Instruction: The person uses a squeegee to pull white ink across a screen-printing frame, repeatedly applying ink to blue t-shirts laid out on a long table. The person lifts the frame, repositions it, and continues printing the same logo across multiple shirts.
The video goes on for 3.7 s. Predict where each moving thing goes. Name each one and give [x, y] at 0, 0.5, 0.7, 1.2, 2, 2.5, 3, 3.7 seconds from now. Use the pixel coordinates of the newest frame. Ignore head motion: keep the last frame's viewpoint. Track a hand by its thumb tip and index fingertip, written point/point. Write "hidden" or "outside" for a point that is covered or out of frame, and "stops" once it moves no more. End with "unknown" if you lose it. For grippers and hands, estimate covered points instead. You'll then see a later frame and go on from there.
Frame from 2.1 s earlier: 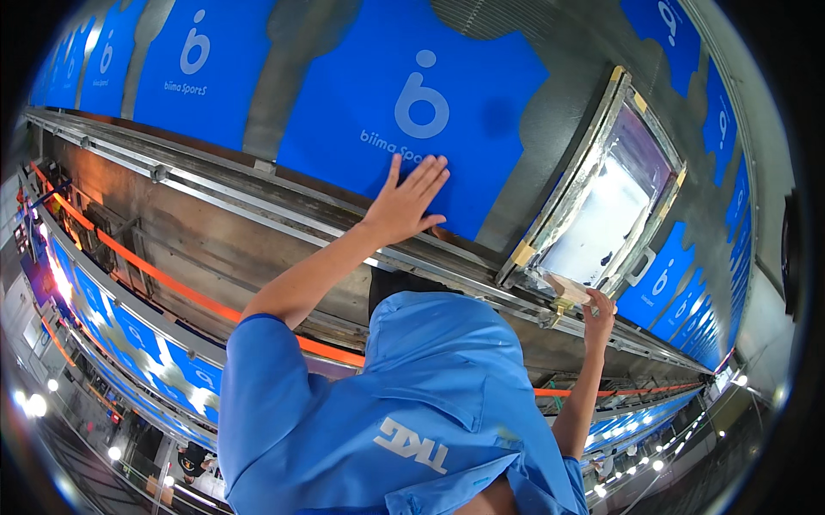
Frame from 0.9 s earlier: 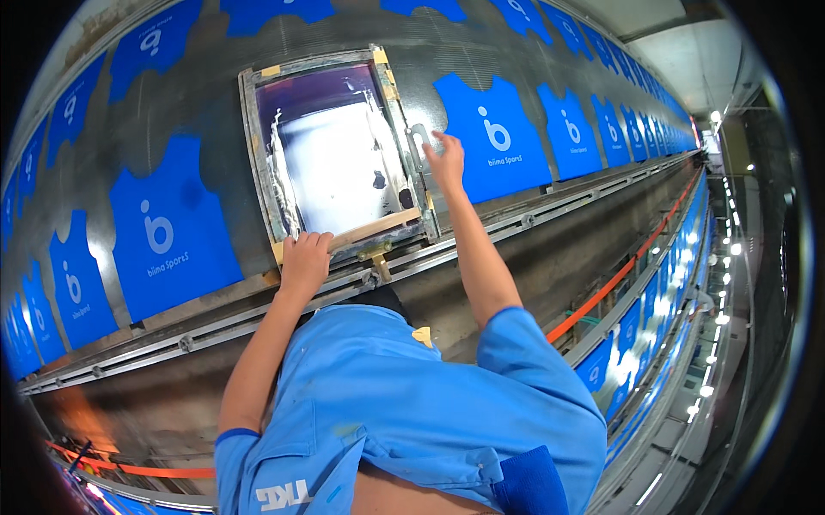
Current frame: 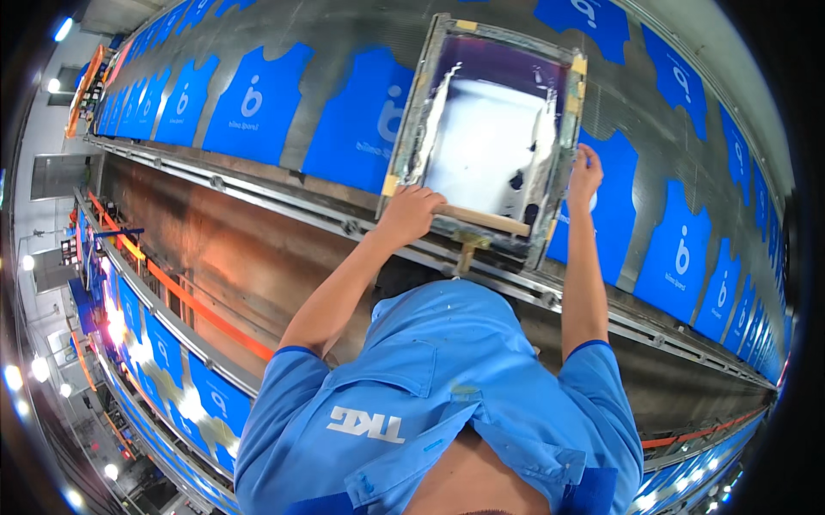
metal screen-printing frame: [490, 139] [487, 149] [490, 151] [475, 154] [475, 143] stops
wooden squeegee: [474, 216] [473, 232] [477, 240] [458, 165] [506, 96] [472, 177] [484, 152] [487, 144]
left hand: [429, 217]/[443, 206] [429, 231]/[438, 220] [429, 239]/[443, 225] [417, 177]/[424, 160] [466, 103]/[470, 82] [436, 175]/[438, 167] [445, 154]/[446, 145] [449, 142]/[448, 134]
right hand: [582, 151]/[580, 147] [577, 171]/[575, 166] [580, 170]/[578, 166] [569, 165]/[568, 161] [536, 120]/[545, 104] [504, 196]/[515, 187] [517, 173]/[524, 163] [517, 163]/[529, 154]

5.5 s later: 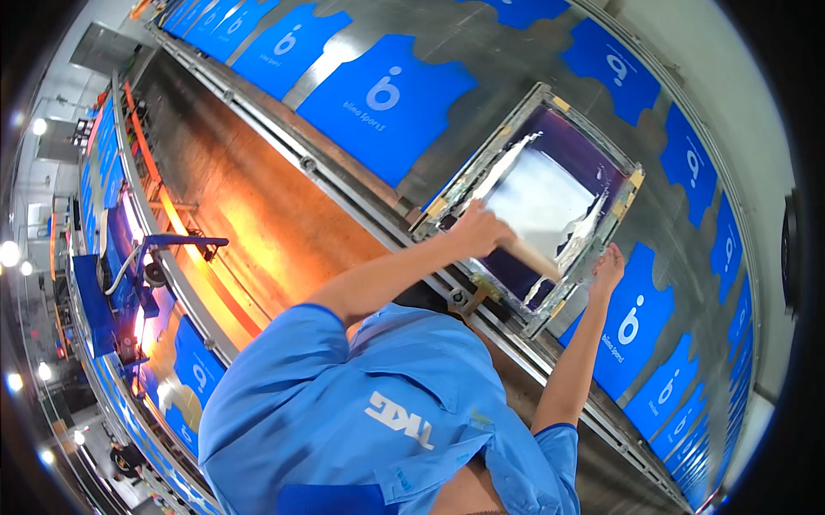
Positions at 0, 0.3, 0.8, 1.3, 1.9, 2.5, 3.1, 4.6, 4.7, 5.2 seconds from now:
metal screen-printing frame: [539, 203] [561, 206] [517, 185] [517, 193] [509, 200] [509, 200] [509, 200] [509, 200] [509, 200] [506, 212]
wooden squeegee: [521, 250] [515, 278] [476, 253] [470, 266] [558, 160] [516, 207] [539, 187] [500, 252] [498, 257] [561, 163]
left hand: [495, 238]/[513, 237] [486, 269]/[504, 264] [439, 236]/[443, 231] [430, 248]/[442, 243] [524, 145]/[531, 134] [483, 192]/[489, 184] [507, 171]/[512, 167] [483, 252]/[474, 227] [483, 256]/[475, 228] [545, 159]/[532, 138]
right hand: [609, 249]/[608, 245] [635, 256]/[634, 251] [590, 239]/[589, 236] [589, 256]/[589, 252] [595, 189]/[609, 171] [534, 232]/[545, 228] [557, 213]/[570, 208] [512, 274]/[523, 273] [508, 279]/[520, 278] [582, 261]/[586, 259]

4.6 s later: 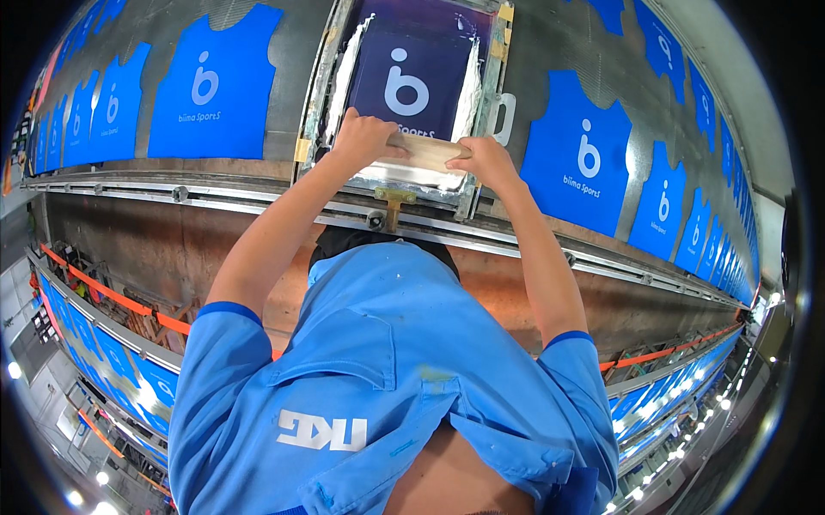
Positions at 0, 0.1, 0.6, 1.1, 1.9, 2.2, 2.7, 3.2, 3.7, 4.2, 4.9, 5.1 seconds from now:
metal screen-printing frame: [406, 93] [406, 93] [415, 106] [430, 90] [408, 85] [424, 92] [415, 90] stops
wooden squeegee: [424, 151] [425, 156] [444, 31] [428, 113] [391, 183] [408, 183] [442, 28] [421, 81] [412, 145] [450, 33] [399, 180] [413, 154]
left hand: [406, 160]/[385, 139] [408, 164]/[388, 140] [424, 35]/[399, 22] [392, 123]/[406, 104] [351, 184]/[354, 172] [363, 191]/[370, 176] [394, 36]/[394, 21] [380, 84]/[382, 73] [369, 148]/[371, 139] [406, 36]/[405, 24] [365, 173]/[362, 166] [392, 162]/[378, 142]
right hand: [449, 167]/[461, 160] [447, 173]/[460, 166] [520, 120]/[523, 116] [528, 99]/[529, 92] [512, 102]/[507, 99] [525, 110]/[521, 107] [490, 45]/[501, 28] [457, 97]/[468, 87] [452, 156]/[454, 145] [475, 50]/[491, 44] [434, 189]/[442, 179] [434, 165]/[450, 153]

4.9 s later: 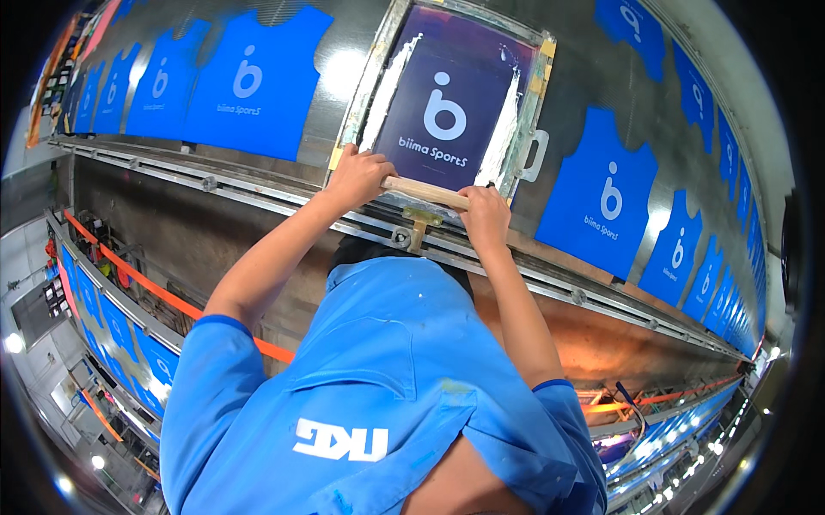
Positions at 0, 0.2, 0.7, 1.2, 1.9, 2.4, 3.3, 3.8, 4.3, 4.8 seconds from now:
wooden squeegee: [423, 192] [439, 168] [466, 102] [465, 92] [443, 186] [418, 198] [454, 146] [477, 59] [433, 171] [479, 54]
left hand: [391, 180]/[390, 174] [418, 174]/[408, 153] [447, 108]/[430, 87] [429, 89]/[443, 76] [401, 184]/[413, 168] [368, 182]/[388, 175] [432, 103]/[438, 108] [437, 56]/[443, 42] [391, 166]/[399, 159] [435, 54]/[437, 44]
right hand: [456, 205]/[464, 195] [458, 181]/[475, 172] [532, 126]/[538, 121] [537, 145]/[537, 138] [564, 121]/[561, 118] [537, 134]/[535, 132] [529, 124]/[542, 115] [503, 80]/[517, 69] [473, 189]/[474, 176] [504, 76]/[522, 72]

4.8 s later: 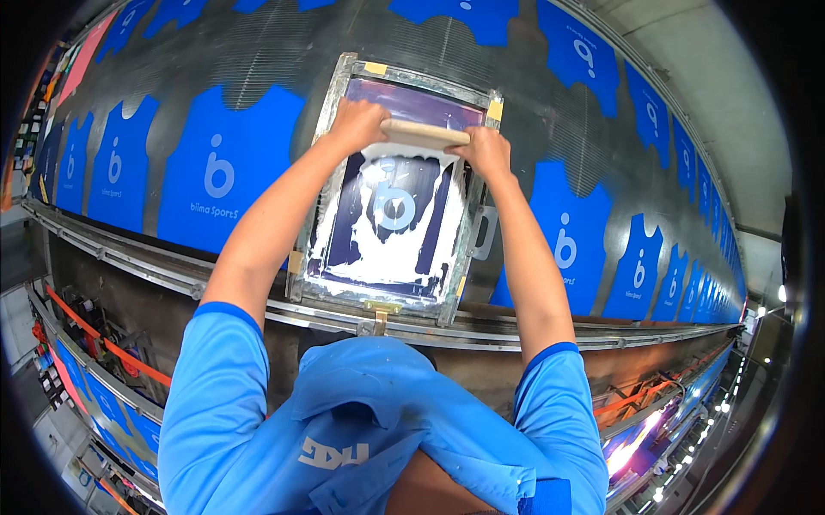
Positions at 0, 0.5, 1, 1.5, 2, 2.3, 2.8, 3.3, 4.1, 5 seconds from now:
metal screen-printing frame: [397, 193] [397, 193] [397, 193] [397, 193] [395, 196] [403, 177] [403, 186] [409, 203] [411, 218] [411, 218]
wooden squeegee: [423, 133] [414, 173] [401, 264] [400, 223] [415, 148] [402, 226] [393, 256] [407, 281] [422, 120] [402, 196]
left hand: [382, 139]/[382, 127] [376, 177]/[374, 168] [375, 268]/[364, 251] [386, 222]/[368, 203] [382, 154]/[395, 137] [364, 229]/[383, 214] [366, 264]/[357, 250] [359, 286]/[371, 272] [380, 128]/[384, 105] [361, 207]/[358, 192]
right hand: [448, 151]/[465, 142] [437, 190]/[452, 180] [427, 275]/[432, 262] [435, 222]/[437, 215] [485, 207]/[484, 203] [498, 170]/[496, 165] [510, 168]/[506, 164] [517, 194]/[513, 189] [462, 143]/[470, 124] [440, 210]/[453, 200]

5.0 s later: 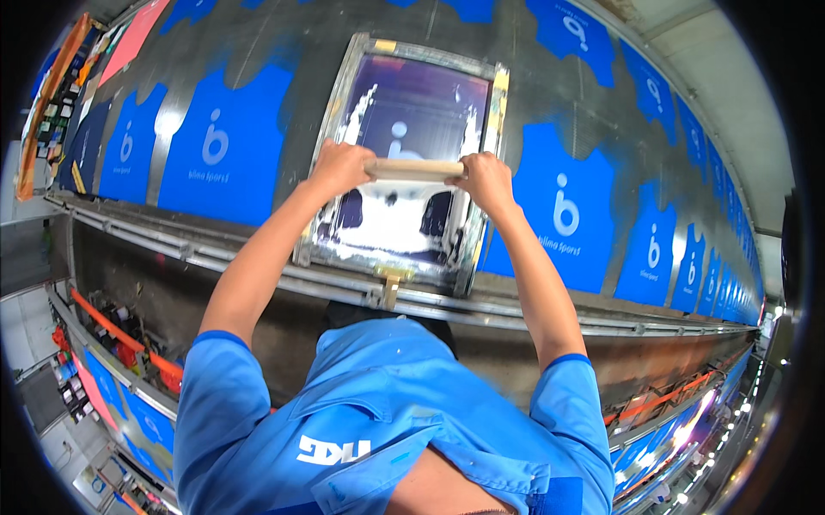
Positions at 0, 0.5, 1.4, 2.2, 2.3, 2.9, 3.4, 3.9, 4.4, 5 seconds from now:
wooden squeegee: [414, 169] [447, 110] [415, 189] [430, 100] [432, 107] [422, 242] [409, 235] [407, 236] [445, 104] [417, 191]
left hand: [372, 181]/[370, 166] [400, 122]/[401, 102] [403, 191]/[383, 173] [399, 109]/[405, 92] [396, 113]/[406, 96] [384, 248]/[401, 232] [369, 242]/[369, 223] [356, 235]/[371, 223] [402, 111]/[409, 89] [372, 192]/[374, 185]
right hand: [452, 184]/[465, 174] [475, 137]/[490, 127] [442, 196]/[454, 184] [506, 186]/[508, 178] [507, 186]/[509, 178] [541, 140]/[538, 136] [519, 151]/[514, 150] [514, 175]/[510, 173] [484, 121]/[494, 97] [447, 208]/[460, 197]

